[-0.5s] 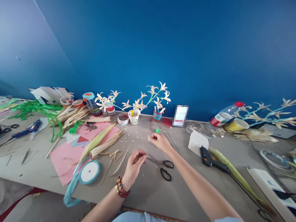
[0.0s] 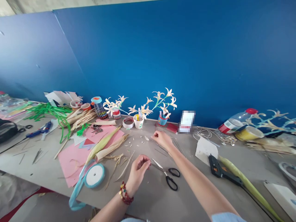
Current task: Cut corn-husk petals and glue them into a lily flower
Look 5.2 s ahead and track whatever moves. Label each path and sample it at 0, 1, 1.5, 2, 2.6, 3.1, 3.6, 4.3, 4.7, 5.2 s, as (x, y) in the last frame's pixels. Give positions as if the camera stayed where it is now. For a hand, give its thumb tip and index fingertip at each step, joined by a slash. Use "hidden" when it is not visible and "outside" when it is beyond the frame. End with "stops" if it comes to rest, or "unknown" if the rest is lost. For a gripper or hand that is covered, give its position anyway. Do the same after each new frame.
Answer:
black-handled scissors: (167, 175) (167, 175) (167, 175) (167, 175) (167, 175) (167, 175) (167, 175) (176, 175) (172, 177) (167, 186)
thin corn-husk strip: (126, 166) (126, 166) (126, 166) (140, 159) (167, 158) (152, 152) (151, 154) (150, 151) (147, 148) (148, 151)
left hand: (150, 162)/(151, 165) (124, 170)/(124, 171) (123, 150)/(124, 149) (130, 161)/(130, 164) (149, 168)/(150, 171) (149, 169)/(152, 169) (150, 163)/(149, 162) (150, 163)/(149, 164) (149, 160)/(148, 162) (152, 164)/(150, 167)
right hand: (151, 137)/(152, 137) (169, 180)/(165, 172) (175, 189)/(174, 181) (178, 188)/(177, 183) (158, 170)/(159, 174) (153, 164)/(152, 168) (153, 166)/(154, 166) (179, 186)/(180, 185) (178, 190)/(180, 192) (171, 207)/(178, 204)

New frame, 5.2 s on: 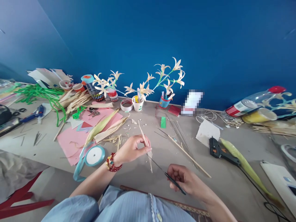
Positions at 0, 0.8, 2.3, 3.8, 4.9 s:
black-handled scissors: (166, 175) (166, 175) (159, 163) (159, 164) (161, 167)
thin corn-husk strip: (145, 141) (144, 141) (139, 135) (144, 134) (148, 136)
left hand: (151, 148)/(149, 151) (150, 148)/(149, 151) (148, 140)/(148, 143) (150, 143)/(151, 147) (154, 149)/(155, 153)
right hand: (167, 184)/(174, 182) (167, 182)/(173, 182) (160, 168)/(161, 171) (160, 169)/(162, 171) (164, 174)/(163, 173)

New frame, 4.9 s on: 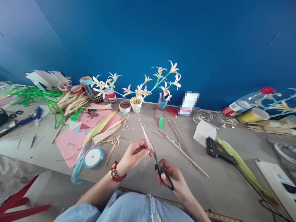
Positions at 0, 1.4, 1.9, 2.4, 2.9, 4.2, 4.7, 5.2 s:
black-handled scissors: (159, 166) (159, 167) (158, 167) (158, 167) (158, 167) (162, 147) (162, 148) (157, 165)
thin corn-husk strip: (146, 136) (147, 137) (148, 137) (148, 136) (145, 138) (127, 138) stops
small corn-husk petal: hidden hidden hidden hidden hidden (149, 152) (148, 152) (144, 147)
left hand: (152, 149)/(153, 153) (151, 150)/(148, 155) (151, 150)/(148, 156) (151, 151)/(147, 156) (147, 152)/(143, 158) (147, 152)/(145, 156) (150, 152)/(150, 154) (145, 145)/(145, 149)
right hand: (162, 173)/(161, 172) (161, 174)/(161, 174) (158, 171)/(161, 174) (158, 172)/(162, 174) (156, 171)/(164, 175) (152, 154)/(158, 150) (153, 154)/(158, 152) (159, 173)/(159, 171)

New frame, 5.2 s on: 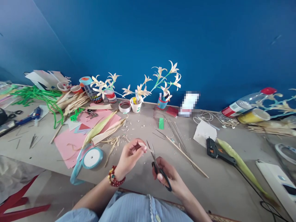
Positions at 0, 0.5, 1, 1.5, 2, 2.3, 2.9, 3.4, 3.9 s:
small corn-husk petal: (144, 148) (144, 147) (144, 148) (144, 150) (145, 151) (146, 152) (146, 153) stops
left hand: (145, 146)/(145, 150) (145, 147)/(145, 151) (145, 147)/(145, 150) (146, 147)/(145, 151) (147, 150)/(146, 154) (147, 152)/(148, 154) (148, 153)/(148, 153) (149, 152)/(148, 155) (148, 153)/(145, 157)
right hand: (159, 175)/(158, 172) (155, 173)/(157, 171) (156, 172)/(159, 172) (154, 173)/(160, 173) (156, 173)/(161, 171) (155, 173)/(161, 170) (155, 173)/(163, 171) stops

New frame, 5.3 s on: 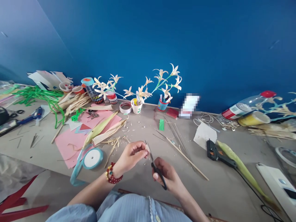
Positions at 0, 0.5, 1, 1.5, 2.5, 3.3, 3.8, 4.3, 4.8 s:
black-handled scissors: (154, 166) (154, 167) (154, 168) (161, 161) (157, 161) (155, 168) (156, 170) stops
small corn-husk petal: (148, 149) (147, 150) (147, 151) (148, 157) (146, 150) stops
left hand: (148, 151)/(147, 156) (148, 150)/(147, 156) (148, 150)/(146, 156) (148, 158)/(146, 162) (148, 150)/(148, 154) (147, 147)/(145, 150) stops
right hand: (155, 174)/(157, 172) (153, 173)/(158, 173) (151, 172)/(158, 172) (153, 163)/(159, 161) (155, 162)/(158, 162) (154, 173)/(158, 172) (153, 173)/(160, 173) (153, 173)/(162, 174) (153, 175)/(163, 174)

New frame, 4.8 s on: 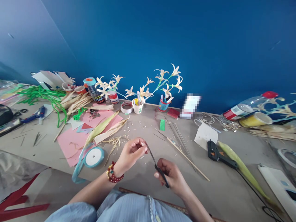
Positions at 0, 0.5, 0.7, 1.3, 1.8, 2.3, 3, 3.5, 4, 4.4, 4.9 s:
black-handled scissors: (157, 166) (154, 158) (154, 157) (153, 164) stops
small corn-husk petal: (146, 148) (142, 151) (144, 150) (153, 157) (156, 169) (157, 163) (155, 160) (157, 165) (159, 171) (156, 163) (159, 163)
left hand: (148, 147)/(146, 150) (141, 147)/(141, 152) (143, 148)/(143, 153) (151, 156)/(151, 160) (152, 168)/(160, 168) (154, 160)/(155, 163) (149, 153)/(153, 160) (155, 165)/(158, 160) (157, 172)/(157, 172) (154, 164)/(156, 166) (156, 158)/(158, 169)
right hand: (153, 174)/(163, 173) (151, 163)/(160, 165) (155, 160)/(159, 158) (155, 160)/(158, 159) (159, 164)/(161, 170) (161, 163)/(159, 168) (160, 161)/(159, 166) (162, 166)/(162, 171) (158, 168)/(158, 173) (158, 164)/(160, 168) (166, 161)/(165, 162)

